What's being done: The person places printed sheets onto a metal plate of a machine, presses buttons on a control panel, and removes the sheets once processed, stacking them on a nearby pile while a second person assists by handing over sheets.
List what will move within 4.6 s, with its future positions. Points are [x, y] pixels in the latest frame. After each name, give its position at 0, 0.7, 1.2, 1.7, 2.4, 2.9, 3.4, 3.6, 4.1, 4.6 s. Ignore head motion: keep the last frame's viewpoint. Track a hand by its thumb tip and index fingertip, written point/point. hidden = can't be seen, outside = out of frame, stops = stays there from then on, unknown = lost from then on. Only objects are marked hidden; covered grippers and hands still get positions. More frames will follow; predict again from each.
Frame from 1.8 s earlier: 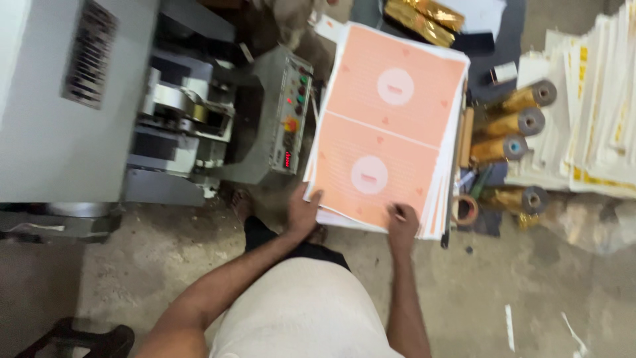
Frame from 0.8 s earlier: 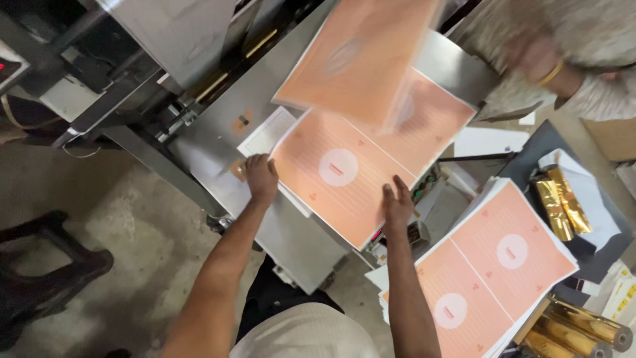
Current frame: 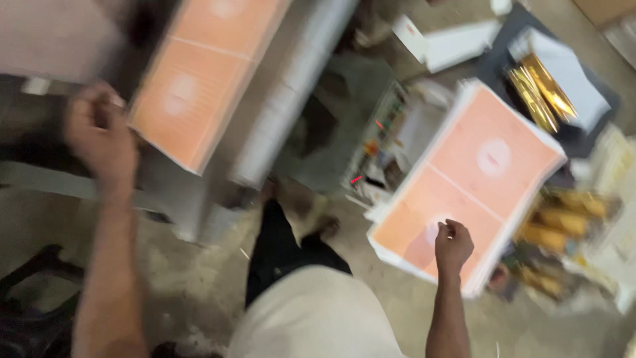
orange printed sheet: [467, 194] [475, 198] [523, 186] [367, 58] [205, 48] stops
orange printed sheet: hidden hidden [476, 191] [476, 191] [476, 191] [473, 191] [465, 185] [468, 185] [473, 74] [310, 74]
left hand: [114, 103]/[113, 94] [387, 242]/[383, 223] [467, 186]/[469, 168] [259, 117]/[254, 114] [163, 121]/[148, 116] [321, 162]/[324, 155] [391, 238]/[387, 217] [424, 229]/[420, 221] [340, 132]/[340, 119] [212, 119]/[207, 115]
right hand: [442, 223]/[448, 221] [424, 256]/[427, 258] [482, 239]/[482, 222] [405, 121]/[413, 106] [354, 152]/[355, 139] [472, 270]/[475, 274] [434, 247]/[436, 249] [464, 263]/[477, 262] [467, 175]/[464, 156] [333, 116]/[340, 104]

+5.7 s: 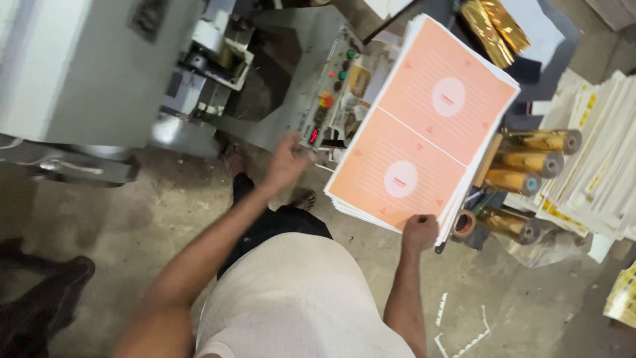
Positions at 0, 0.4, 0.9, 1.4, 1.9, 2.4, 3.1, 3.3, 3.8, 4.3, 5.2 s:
orange printed sheet: [423, 136] [413, 127] [415, 124] outside outside outside outside outside outside outside hidden
orange printed sheet: hidden hidden hidden [413, 121] [413, 121] [413, 121] [436, 136] [424, 125] outside outside hidden
orange printed sheet: hidden hidden hidden hidden hidden hidden hidden hidden [430, 122] [430, 122] [411, 120]
left hand: [313, 153]/[303, 128] [335, 186]/[323, 159] [354, 157]/[352, 152] [179, 56]/[177, 54] [89, 79]/[80, 79] outside [341, 191]/[337, 169] [351, 168]/[346, 153] [209, 24]/[208, 10] [93, 65]/[87, 62] [133, 29]/[137, 26]
right hand: [418, 211]/[420, 216] [361, 193]/[365, 196] [394, 191]/[409, 188] [347, 54]/[347, 41] [255, 43]/[263, 33] [365, 138]/[371, 135] [379, 200]/[382, 205] [396, 199]/[404, 197] [382, 105]/[383, 87] [242, 40]/[253, 25] [410, 186]/[415, 190]

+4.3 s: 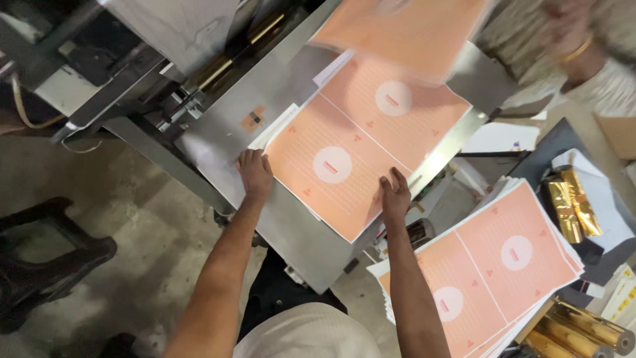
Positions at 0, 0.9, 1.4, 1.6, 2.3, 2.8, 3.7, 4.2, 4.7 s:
orange printed sheet: [365, 134] hidden hidden hidden [287, 78] hidden hidden hidden hidden
orange printed sheet: [483, 278] [473, 268] [458, 250] [462, 251] [463, 129] [344, 117] hidden hidden hidden
orange printed sheet: hidden hidden hidden hidden [487, 260] [487, 260] [486, 252] [493, 256] [501, 209]
left hand: [269, 154]/[266, 150] [354, 185]/[357, 184] [397, 276]/[389, 262] [428, 280]/[424, 266] [343, 160]/[340, 156] [250, 129]/[245, 122] [389, 225]/[384, 203] [408, 266]/[404, 256] [454, 190]/[457, 176]
right hand: [384, 177]/[394, 167] [470, 345]/[474, 351] [431, 329]/[433, 333] [450, 339]/[458, 340] [497, 211]/[498, 197] [364, 158]/[371, 148] [453, 319]/[454, 324] [435, 302]/[436, 301] [479, 265]/[487, 250]

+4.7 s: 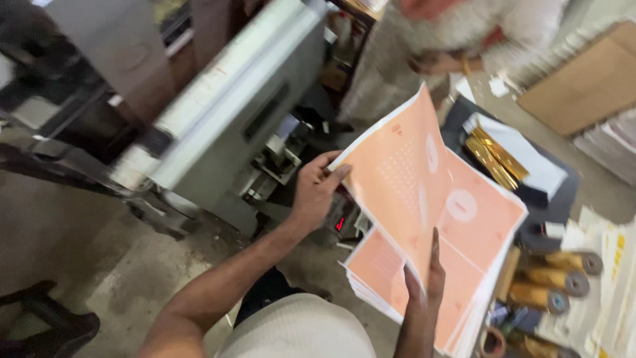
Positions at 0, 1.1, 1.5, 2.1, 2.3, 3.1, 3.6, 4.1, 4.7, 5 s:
orange printed sheet: [402, 179] [209, 80] [209, 80] [209, 80] [209, 80] [209, 80] hidden hidden hidden hidden
orange printed sheet: [455, 249] [455, 249] [441, 240] [430, 231] [431, 231] [314, 121] [255, 126] [218, 98] stops
orange printed sheet: hidden hidden hidden hidden hidden [423, 224] [423, 224] [436, 226] [464, 244] [458, 239]
left hand: [348, 168]/[350, 158] [172, 164]/[162, 161] [259, 161]/[259, 156] [352, 258]/[347, 244] [378, 242]/[376, 239] [236, 167]/[234, 166] [189, 171]/[184, 170] [180, 124]/[182, 121] [375, 285]/[371, 262] [377, 268]/[374, 259]
right hand: [428, 249]/[434, 235] [323, 177]/[328, 170] [439, 294]/[442, 302] [386, 279]/[389, 280] [420, 294]/[440, 290] [346, 159]/[354, 150] [307, 175]/[312, 169] [447, 298]/[451, 304] [404, 286]/[409, 289] [409, 282]/[410, 280]

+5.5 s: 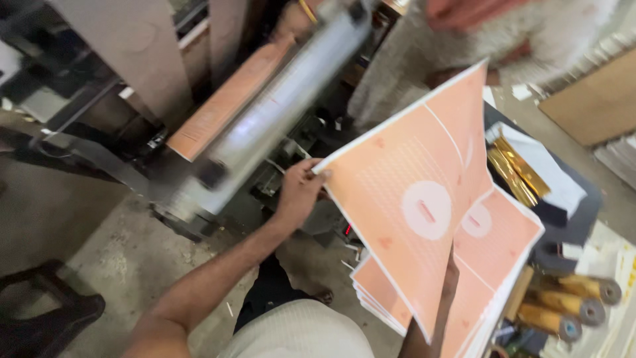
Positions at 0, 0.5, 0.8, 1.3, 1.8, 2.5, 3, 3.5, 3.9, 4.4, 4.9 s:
orange printed sheet: [422, 184] [283, 122] [257, 108] [230, 104] [230, 104] [230, 104] [230, 104] hidden hidden hidden hidden
orange printed sheet: [477, 264] [477, 264] [477, 264] [454, 259] [441, 247] [435, 232] [442, 240] [443, 239] [439, 234] [435, 227] [444, 230]
left hand: [328, 173]/[331, 167] [218, 161]/[215, 158] [193, 152]/[187, 147] [206, 134]/[211, 125] [371, 281]/[367, 261] [352, 260]/[349, 231] [138, 134]/[98, 121] unknown
right hand: [439, 249]/[437, 233] [321, 160]/[329, 153] [312, 161]/[317, 155] [443, 311]/[448, 315] [407, 296]/[411, 301] [393, 282]/[414, 277] [399, 264]/[414, 261] [361, 247]/[352, 227] [362, 247]/[349, 230] [369, 255]/[359, 235] [429, 282]/[452, 281]

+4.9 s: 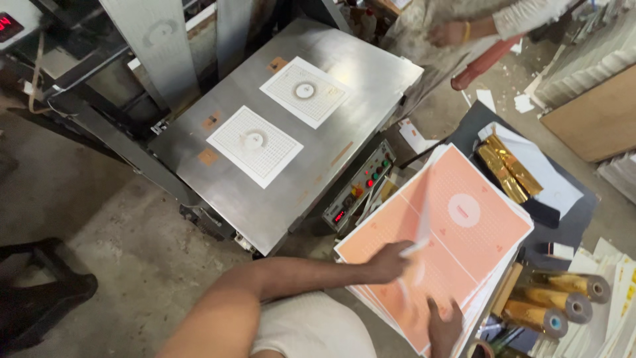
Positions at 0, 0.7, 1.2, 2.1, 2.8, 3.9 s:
orange printed sheet: [447, 244] [356, 119] [299, 116] [296, 120] [294, 117] [275, 114]
left hand: [406, 259]/[412, 246] [262, 143]/[259, 142] [222, 137]/[216, 135] [227, 154]/[212, 145] [225, 153]/[221, 145] [207, 154]/[198, 147]
right hand: [428, 294]/[453, 295] [374, 186]/[373, 189] [318, 164]/[325, 177] [311, 164]/[313, 171] [308, 163]/[312, 167] [294, 171]/[301, 173]

